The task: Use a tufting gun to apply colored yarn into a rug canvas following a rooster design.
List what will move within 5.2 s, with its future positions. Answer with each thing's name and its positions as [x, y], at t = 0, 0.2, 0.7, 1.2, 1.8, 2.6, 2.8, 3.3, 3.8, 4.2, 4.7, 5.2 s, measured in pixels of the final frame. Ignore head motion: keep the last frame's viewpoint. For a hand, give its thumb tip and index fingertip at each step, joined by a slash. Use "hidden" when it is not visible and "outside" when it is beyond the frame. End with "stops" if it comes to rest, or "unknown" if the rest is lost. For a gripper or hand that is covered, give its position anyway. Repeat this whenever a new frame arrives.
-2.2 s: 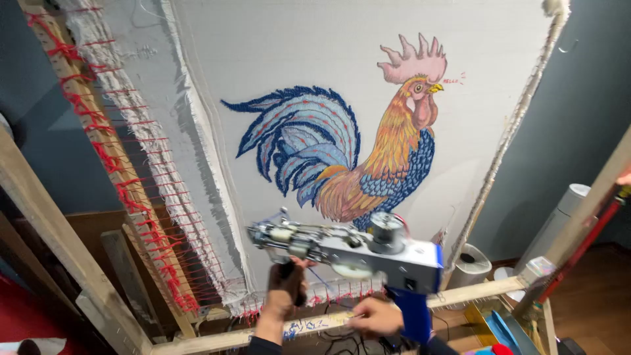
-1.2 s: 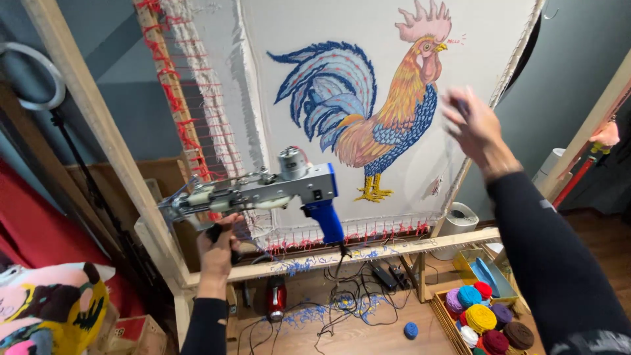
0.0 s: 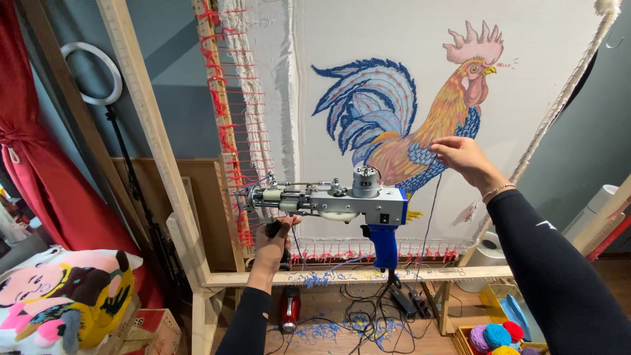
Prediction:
silver and blue tufting gun: [345, 203] [350, 204] [360, 198] [396, 199] [460, 210] [486, 202] [486, 202] [476, 200] [464, 196] [459, 199] [455, 200] [441, 201]
blue yarn strand: [436, 192] [433, 192] [309, 238] [329, 234] [386, 239] [415, 231] [419, 223] [412, 217] [401, 212] [393, 218] [392, 221] [387, 216]
left hand: [289, 219]/[295, 219] [293, 218]/[299, 219] [303, 213]/[308, 214] [334, 211]/[339, 211] [401, 208]/[400, 210] [431, 202]/[428, 206] [431, 199]/[429, 200] [419, 192]/[420, 196] [410, 193]/[411, 195] [403, 198]/[402, 200] [405, 198]/[402, 204] [401, 195]/[398, 201]
right hand: [435, 147]/[430, 144] [437, 156]/[434, 159] [440, 180]/[411, 190] [421, 220]/[403, 223] [483, 232]/[459, 242] [517, 226]/[489, 234] [515, 228]/[487, 235] [505, 227]/[478, 234] [491, 220]/[464, 227] [485, 219]/[459, 227] [484, 222]/[458, 230] [455, 227]/[446, 231]

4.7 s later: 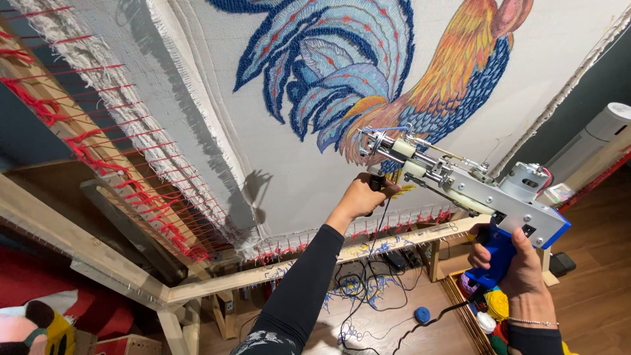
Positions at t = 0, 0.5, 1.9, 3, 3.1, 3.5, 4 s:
silver and blue tufting gun: [475, 190] [454, 194] [391, 233] [392, 234] [392, 235] [393, 236] [387, 234]
blue yarn strand: [381, 222] [374, 218] [337, 242] stops
left hand: [399, 188]/[393, 191] [392, 185]/[387, 189] [349, 214]/[343, 218] stops
right hand: [522, 231]/[475, 232] [478, 243]/[460, 238] [403, 272]/[401, 262] [404, 275]/[400, 263] [405, 277]/[403, 265] [405, 278]/[402, 267] [399, 276]/[396, 264]

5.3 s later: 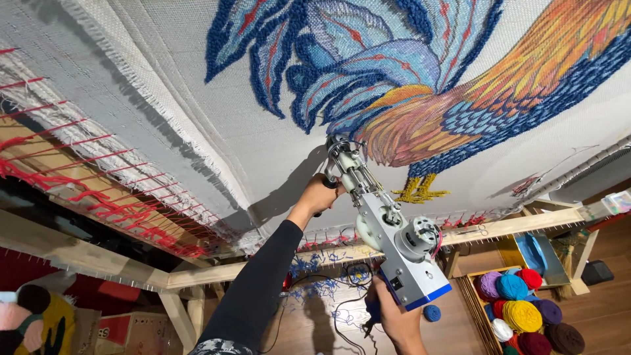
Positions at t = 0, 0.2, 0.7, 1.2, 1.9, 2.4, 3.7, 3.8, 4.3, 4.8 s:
silver and blue tufting gun: [383, 229] [378, 228] [381, 226] [385, 225] [390, 221] [393, 221] [393, 225] [392, 224] [390, 224] [400, 219]
blue yarn strand: [343, 215] [342, 212] [334, 207] [335, 212] [331, 211] [311, 219] hidden hidden hidden [356, 212]
left hand: [350, 185]/[338, 196] [346, 185]/[339, 191] [339, 185]/[336, 190] [337, 184]/[335, 188] [343, 180]/[336, 188] [343, 178]/[317, 179] [356, 178]/[346, 188] [356, 176]/[345, 183] [365, 170]/[372, 168] [361, 170]/[349, 183]
right hand: [377, 280]/[377, 279] [371, 280]/[370, 273] [367, 281]/[364, 274] [370, 279]/[364, 272] [371, 277]/[367, 269] [377, 274]/[368, 266] [382, 279]/[382, 273] [382, 281]/[382, 274] [387, 285]/[390, 271] [398, 279]/[400, 267]

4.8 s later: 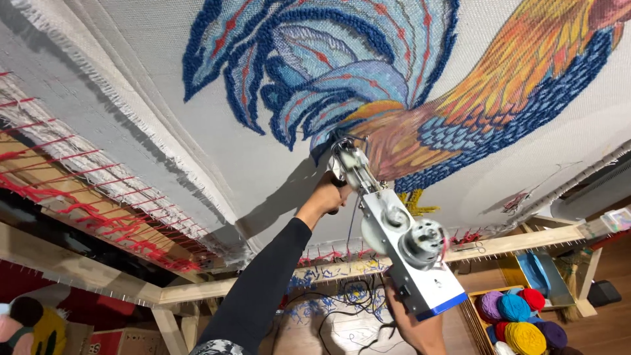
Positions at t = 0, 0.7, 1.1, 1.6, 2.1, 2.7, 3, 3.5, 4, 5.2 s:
silver and blue tufting gun: [394, 229] [407, 222] [411, 220] [404, 219] [402, 213] [401, 211] [404, 208] [409, 207] [415, 207] [499, 234]
blue yarn strand: [352, 222] hidden hidden hidden [352, 213] [356, 206] [371, 221] [373, 213] [371, 213] [419, 228]
left hand: [358, 182]/[347, 194] [355, 172]/[349, 185] [361, 173]/[355, 183] [349, 171]/[348, 177] [348, 168]/[338, 177] [350, 166]/[339, 168] [351, 164]/[336, 170] [351, 164]/[333, 168] [352, 166]/[334, 167] [423, 193]/[426, 185]
right hand: [390, 287]/[393, 274] [392, 277]/[387, 270] [400, 276]/[401, 277] [389, 274]/[383, 265] [386, 271]/[377, 260] [386, 272]/[378, 265] [389, 271]/[380, 261] [393, 270]/[384, 263] [399, 272]/[390, 266] [493, 315]/[474, 283]

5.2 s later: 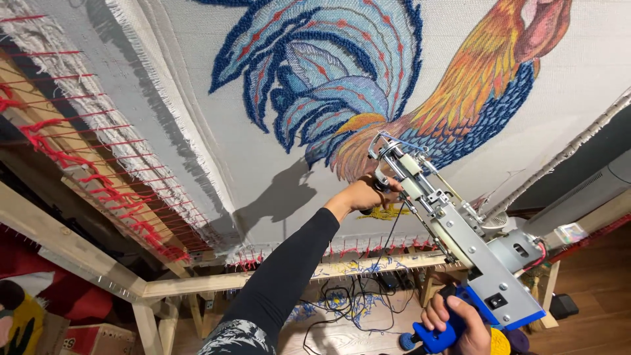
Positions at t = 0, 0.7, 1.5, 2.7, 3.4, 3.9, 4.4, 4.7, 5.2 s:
silver and blue tufting gun: [459, 232] [428, 233] [417, 240] [416, 248] [412, 248] [403, 247] [391, 245] stops
blue yarn strand: [392, 229] [359, 237] [359, 242] [340, 248] [347, 248] [338, 255] [331, 254] stops
small blue yarn scrap: hidden hidden hidden [320, 176] [328, 214] hidden hidden hidden hidden
left hand: [397, 198]/[399, 193] [362, 215]/[366, 211] [360, 225]/[365, 224] [316, 186]/[327, 188] [328, 217]/[330, 211] [352, 227]/[352, 224] [351, 227]/[346, 223] stops
right hand: [454, 301]/[440, 275] [436, 294]/[430, 279] [425, 302]/[419, 284] [423, 307]/[415, 290] [421, 309]/[420, 306] [406, 305]/[400, 294] [390, 298]/[387, 282] stops

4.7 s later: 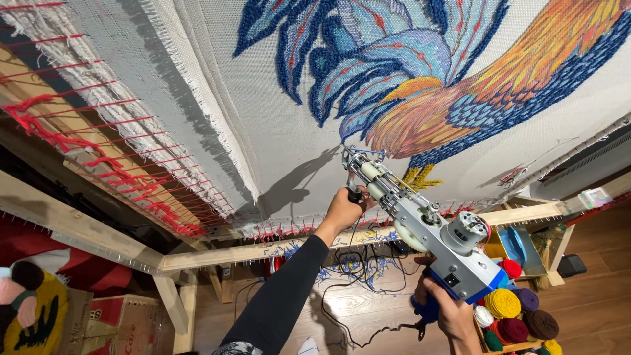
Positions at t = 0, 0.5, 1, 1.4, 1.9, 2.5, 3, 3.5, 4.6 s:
silver and blue tufting gun: [424, 223] [420, 222] [384, 211] [380, 211] [378, 209] [378, 210] [382, 205] [388, 209] [395, 202]
blue yarn strand: [355, 231] [356, 230] [351, 214] hidden hidden hidden hidden [340, 201] hidden
left hand: [375, 201]/[369, 197] [375, 199]/[367, 197] [356, 180]/[353, 179] [351, 172]/[348, 176] [360, 162]/[366, 163] [357, 166]/[360, 169] [351, 163]/[347, 172] [351, 162]/[344, 172] [348, 155]/[347, 150]
right hand: [426, 281]/[420, 262] [422, 280]/[418, 262] [385, 269]/[393, 258] [381, 265]/[388, 253] [391, 262]/[395, 242] [395, 262]/[397, 240] [389, 263]/[395, 250] [384, 269]/[389, 253] [380, 259]/[378, 252]

